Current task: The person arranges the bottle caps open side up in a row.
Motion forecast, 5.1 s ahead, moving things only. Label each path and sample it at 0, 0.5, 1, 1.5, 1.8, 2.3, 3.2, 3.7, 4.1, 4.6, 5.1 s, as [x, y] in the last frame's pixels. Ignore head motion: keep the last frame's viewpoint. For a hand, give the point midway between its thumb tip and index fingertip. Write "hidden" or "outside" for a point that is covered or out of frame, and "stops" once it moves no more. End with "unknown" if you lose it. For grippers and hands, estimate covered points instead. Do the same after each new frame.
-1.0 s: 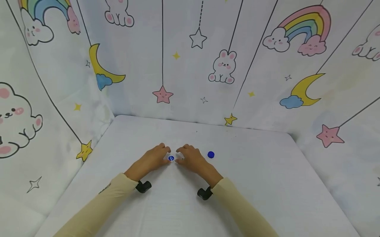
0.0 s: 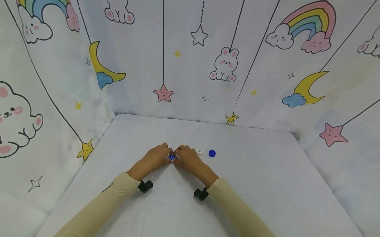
white bottle cap with blue printed top: [172, 157] [172, 157] [173, 152] [173, 151] [172, 148] [172, 147] [172, 153] [171, 156] [171, 157] [172, 156] hidden
left hand: [171, 160] [172, 159] [172, 154] [173, 152] [171, 149] [170, 148] [171, 155] [171, 158] [171, 159] [172, 158] [181, 158]
right hand: [173, 159] [174, 158] [175, 156] [175, 153] [175, 148] [174, 149] [174, 156] [172, 158] [172, 159] [176, 158] [186, 157]

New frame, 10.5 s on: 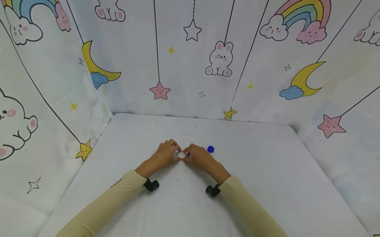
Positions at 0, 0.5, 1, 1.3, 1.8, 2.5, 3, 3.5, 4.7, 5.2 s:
left hand: [182, 157] [182, 157] [191, 152] [195, 149] [198, 149] [198, 149] [198, 149] [199, 148] [196, 147] [194, 146]
right hand: [184, 158] [184, 158] [199, 149] [201, 149] [200, 149] stops

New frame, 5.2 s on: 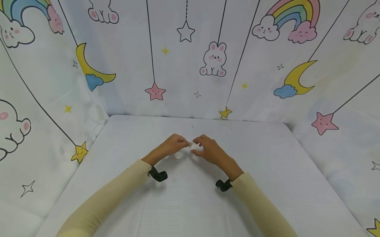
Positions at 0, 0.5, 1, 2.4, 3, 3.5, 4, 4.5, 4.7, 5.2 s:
white bottle cap with small mark: [192, 144] [192, 146] [193, 152] [191, 156] stops
left hand: [190, 145] [191, 146] [192, 154] [193, 151] [205, 147] stops
right hand: [193, 148] [194, 149] [195, 155] [199, 153] [208, 150] stops

